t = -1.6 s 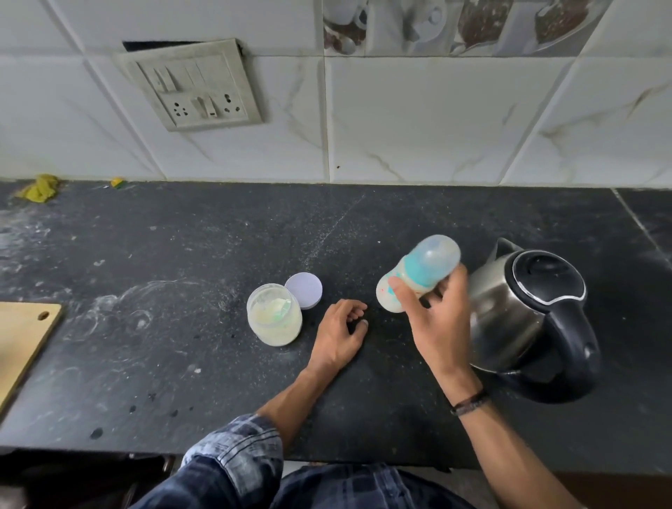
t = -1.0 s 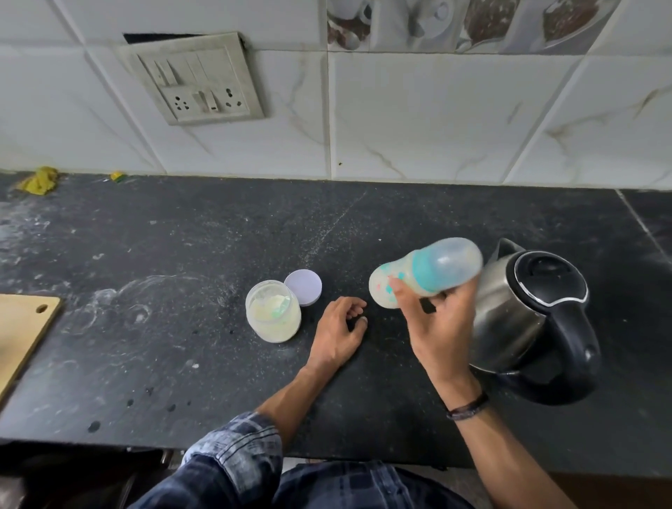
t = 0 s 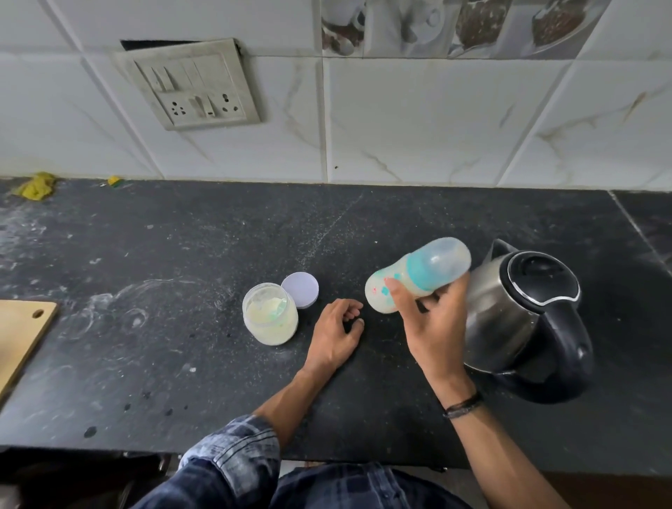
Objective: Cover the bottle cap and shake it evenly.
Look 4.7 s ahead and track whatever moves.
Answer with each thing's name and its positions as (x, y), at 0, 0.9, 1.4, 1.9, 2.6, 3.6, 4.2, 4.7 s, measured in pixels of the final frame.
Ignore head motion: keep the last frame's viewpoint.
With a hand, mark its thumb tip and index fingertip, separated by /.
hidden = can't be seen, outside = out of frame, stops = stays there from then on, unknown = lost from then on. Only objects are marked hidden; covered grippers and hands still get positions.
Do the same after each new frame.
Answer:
baby bottle with teal collar and clear cap: (417, 275) (418, 274) (409, 283) (412, 276) (424, 278) (418, 262) (440, 253) (436, 266)
right hand: (388, 280)/(424, 257) (398, 275)/(423, 248) (393, 282)/(408, 263) (401, 282)/(414, 259) (404, 280)/(429, 252) (397, 264)/(421, 235) (418, 253)/(445, 229) (414, 270)/(441, 242)

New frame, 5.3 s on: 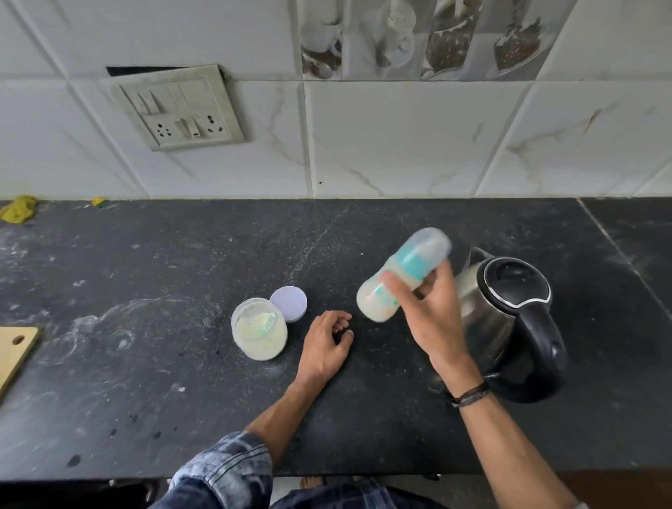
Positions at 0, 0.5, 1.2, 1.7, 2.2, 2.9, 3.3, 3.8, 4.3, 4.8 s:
baby bottle with teal collar and clear cap: (404, 274) (418, 267) (408, 293) (416, 277) (391, 283) (398, 277) (410, 296) (409, 299) (406, 301) (393, 299)
right hand: (390, 275)/(411, 253) (392, 270)/(421, 248) (394, 280)/(408, 272) (388, 279)/(426, 248) (362, 294)/(398, 258) (369, 287)/(407, 260) (378, 301)/(416, 276) (377, 300)/(415, 276) (376, 302)/(416, 282) (369, 302)/(404, 278)

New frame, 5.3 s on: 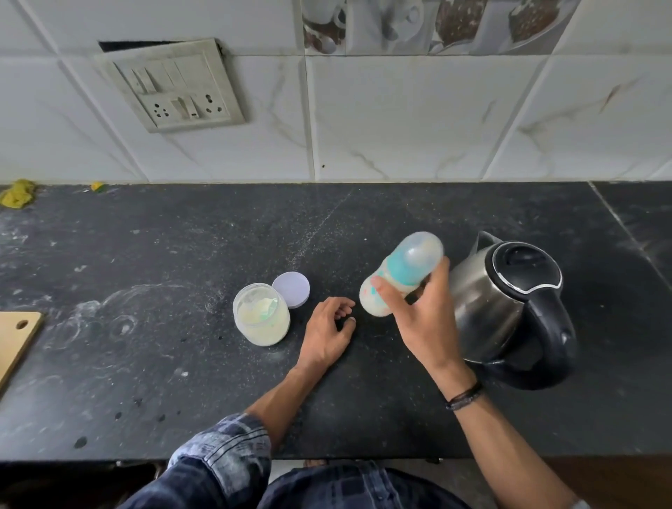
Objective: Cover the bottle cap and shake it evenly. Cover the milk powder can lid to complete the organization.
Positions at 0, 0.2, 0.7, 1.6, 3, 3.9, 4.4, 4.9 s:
baby bottle with teal collar and clear cap: (401, 274) (426, 268) (418, 266) (455, 244) (368, 307) stops
left hand: (351, 322)/(355, 308) (350, 319)/(354, 306) (350, 322)/(354, 309) (352, 320)/(357, 307) (327, 336)/(334, 321) (255, 342)/(263, 332) (240, 339)/(233, 311) (249, 337)/(237, 306)
right hand: (377, 277)/(409, 256) (391, 269)/(431, 245) (386, 268)/(427, 242) (430, 236)/(464, 219) (345, 322)/(369, 287) (311, 299)/(293, 272) (295, 307)/(278, 270) (281, 296)/(275, 257)

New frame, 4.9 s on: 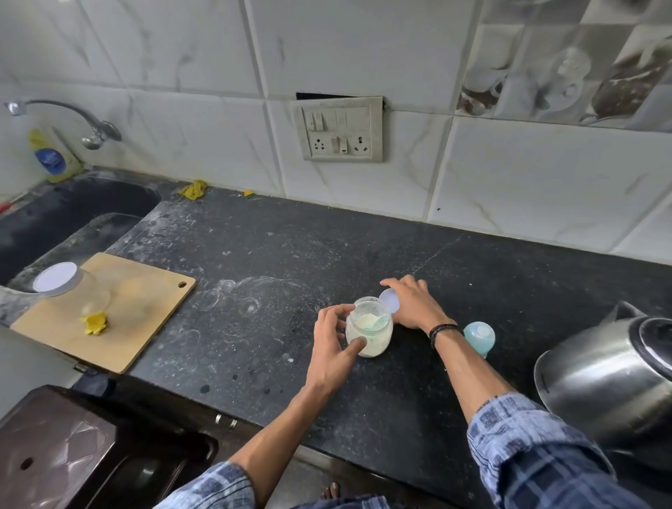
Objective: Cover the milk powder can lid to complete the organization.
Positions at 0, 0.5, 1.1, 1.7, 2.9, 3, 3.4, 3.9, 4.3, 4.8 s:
round lavender jar lid: (390, 301) (386, 275) (371, 310) (364, 317) (365, 318) (363, 316) stops
left hand: (362, 342)/(357, 312) (369, 343)/(353, 302) (380, 341)/(354, 294) (385, 352)/(359, 306) stops
right hand: (384, 316)/(384, 281) (375, 284)/(399, 260) (363, 330)/(385, 300) (344, 324)/(342, 292) (356, 327)/(343, 300) (354, 328)/(347, 296) (368, 331)/(351, 287) (357, 327)/(366, 290) (365, 335)/(357, 291) (364, 333)/(360, 289)

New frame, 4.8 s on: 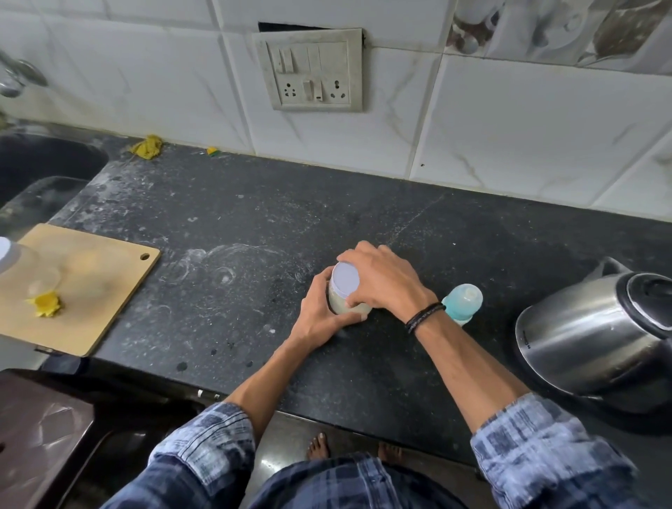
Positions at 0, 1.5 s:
right hand: (347, 300)/(340, 255) (336, 271)/(354, 250)

